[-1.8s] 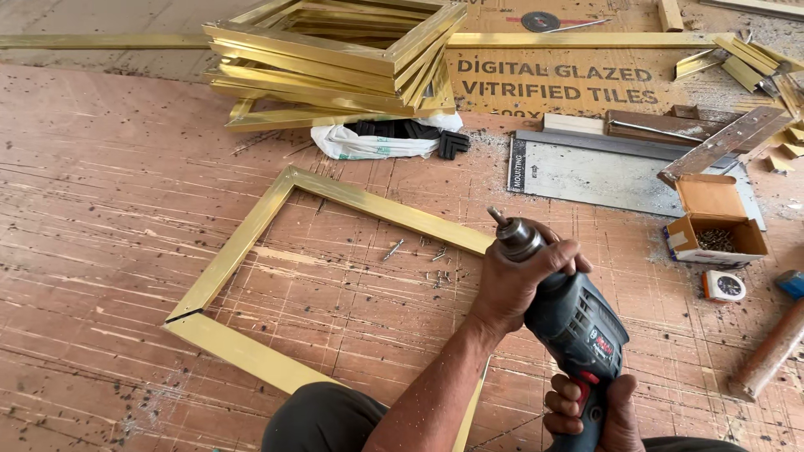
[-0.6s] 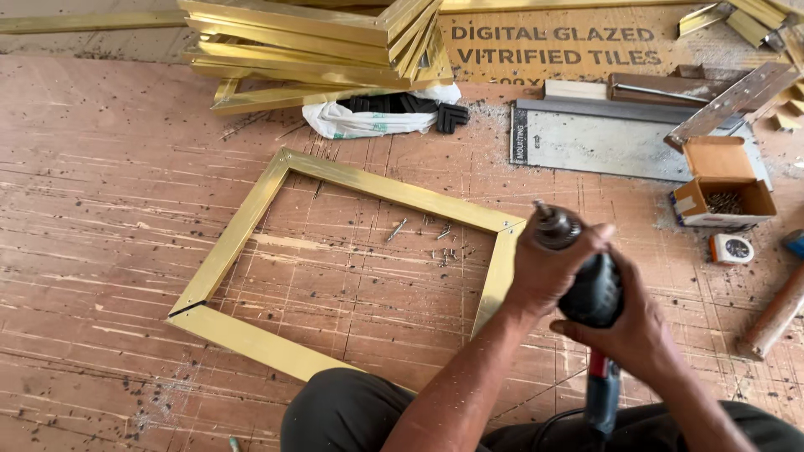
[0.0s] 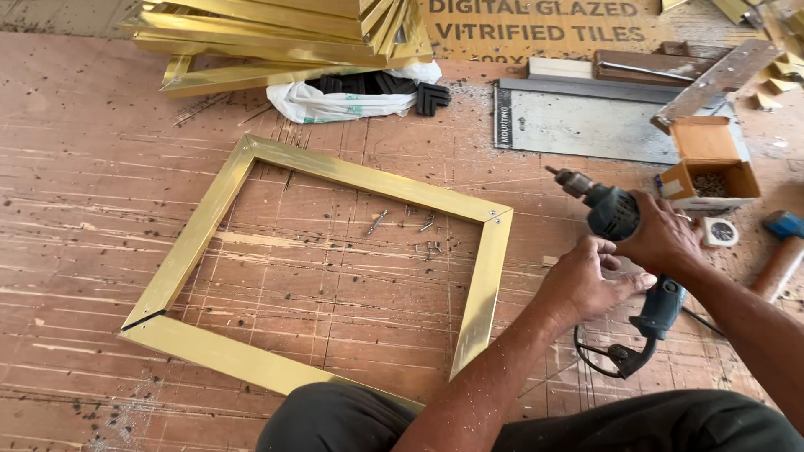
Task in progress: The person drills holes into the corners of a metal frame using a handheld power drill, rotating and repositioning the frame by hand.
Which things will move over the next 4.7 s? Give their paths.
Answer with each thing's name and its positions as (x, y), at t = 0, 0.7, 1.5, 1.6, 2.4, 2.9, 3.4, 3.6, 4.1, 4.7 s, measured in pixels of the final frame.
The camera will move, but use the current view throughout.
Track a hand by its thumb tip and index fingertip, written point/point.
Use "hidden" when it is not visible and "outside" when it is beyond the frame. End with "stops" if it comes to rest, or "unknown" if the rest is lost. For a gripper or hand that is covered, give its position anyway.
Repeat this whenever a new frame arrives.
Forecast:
dark teal corded power drill: (624, 226) (633, 226) (633, 226) (633, 226) (633, 226) (633, 226) (633, 226) (633, 226) (622, 219) (650, 199)
gold rectangular metal frame: (327, 270) (327, 270) (360, 279) (355, 253) (350, 161) (369, 241) (353, 248) stops
left hand: (651, 285)/(604, 249) (496, 168)/(496, 177) (283, 351)/(242, 391) (271, 330)/(236, 355) (349, 41)/outside (365, 152)/(368, 128) (387, 177)/(392, 147) (439, 236)/(440, 206) (501, 342)/(514, 262) (520, 311)/(518, 249)
right hand: (604, 250)/(635, 190) (511, 215)/(516, 178) (453, 212)/(462, 178) (452, 181)/(464, 139) (464, 269)/(434, 285) (415, 325)/(387, 345) (414, 337)/(405, 350) (550, 264)/(541, 279) (642, 239)/(654, 268) (665, 228)/(667, 226)

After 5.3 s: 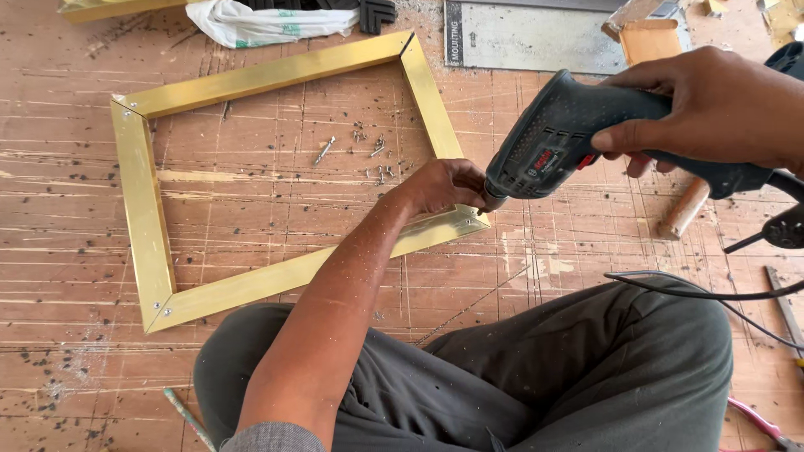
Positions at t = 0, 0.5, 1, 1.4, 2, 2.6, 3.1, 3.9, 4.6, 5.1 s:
dark teal corded power drill: (572, 132) (564, 127) (552, 126) (553, 139) (556, 142) (552, 141) (554, 138) (552, 134) stops
left hand: (481, 203)/(485, 183) (477, 200)/(481, 182) (525, 83)/(526, 97) (540, 97)/(532, 126) (544, 100)/(533, 130) (534, 104)/(528, 131) (533, 103)/(526, 128) (531, 103)/(528, 124) (526, 97)/(526, 117) (526, 98)/(525, 119)
right hand: (602, 145)/(614, 114) (594, 139)/(611, 119) (564, 143)/(585, 118) (549, 167)/(576, 132) (548, 170)/(576, 129) (548, 169)/(571, 120) (549, 167)/(574, 117) (548, 165)/(569, 116) (545, 162)/(565, 109) (543, 159)/(562, 108)

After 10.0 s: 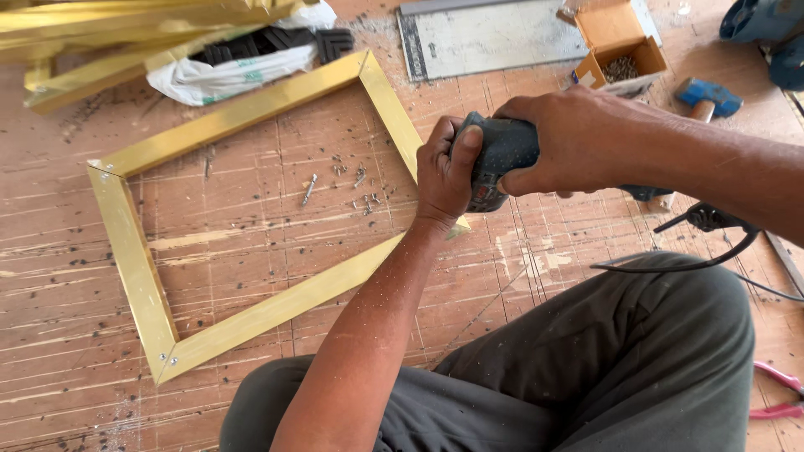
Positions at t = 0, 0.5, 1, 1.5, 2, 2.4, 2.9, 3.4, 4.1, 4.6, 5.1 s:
dark teal corded power drill: (505, 152) (522, 133) (512, 140) (506, 140) (490, 149) (472, 148) (467, 149) (492, 149) (503, 147) (500, 146) (491, 146)
left hand: (473, 129)/(475, 139) (481, 106)/(490, 120) (476, 109)/(482, 134) (469, 114)/(477, 138) (455, 125)/(466, 139) (432, 131)/(450, 138) (431, 138)/(451, 136) (457, 130)/(466, 136) (469, 128)/(473, 136) (466, 129)/(472, 137) (455, 129)/(465, 135)
right hand: (511, 184)/(513, 125) (521, 177)/(535, 118) (511, 178)/(526, 122) (505, 179)/(522, 125) (496, 185)/(506, 134) (479, 184)/(493, 140) (480, 186)/(488, 133) (500, 183)/(503, 127) (507, 183)/(517, 121) (506, 180)/(515, 118) (500, 179)/(509, 123)

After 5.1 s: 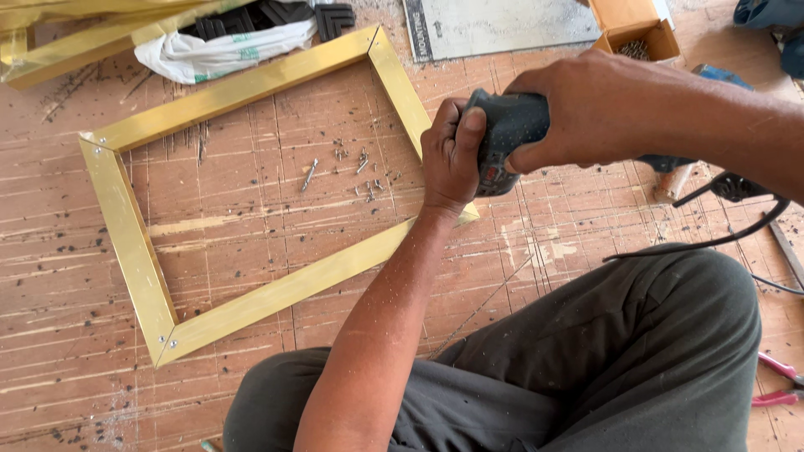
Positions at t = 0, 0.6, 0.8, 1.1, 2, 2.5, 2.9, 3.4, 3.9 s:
dark teal corded power drill: (510, 131) (505, 127) (505, 127) (507, 127) (520, 130) (529, 128) stops
left hand: (474, 111)/(481, 118) (469, 108)/(478, 116) (468, 108)/(479, 116) (470, 108)/(479, 114) (486, 111)/(489, 118) (494, 111)/(495, 115) stops
right hand: (519, 166)/(529, 106) (515, 166)/(527, 104) (516, 166)/(526, 105) (515, 165)/(526, 102) (529, 168)/(540, 104) (541, 168)/(551, 102) stops

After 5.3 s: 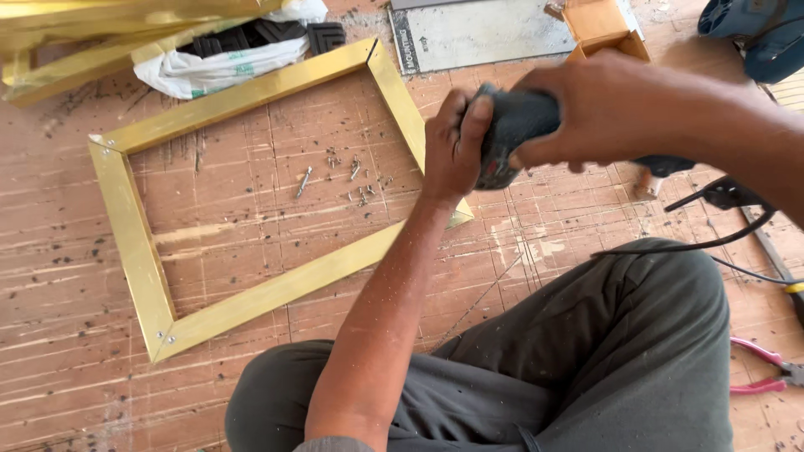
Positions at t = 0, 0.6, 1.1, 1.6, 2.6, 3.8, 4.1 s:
dark teal corded power drill: (515, 126) (529, 128) (527, 134) (503, 144) stops
left hand: (481, 98)/(485, 115) (495, 98)/(501, 118) (493, 102)/(496, 126) (470, 123)/(476, 134) (469, 133)/(471, 132) stops
right hand: (525, 163)/(531, 112) (533, 165)/(550, 107) (529, 171)/(546, 117) (510, 179)/(516, 126) (512, 183)/(519, 120) stops

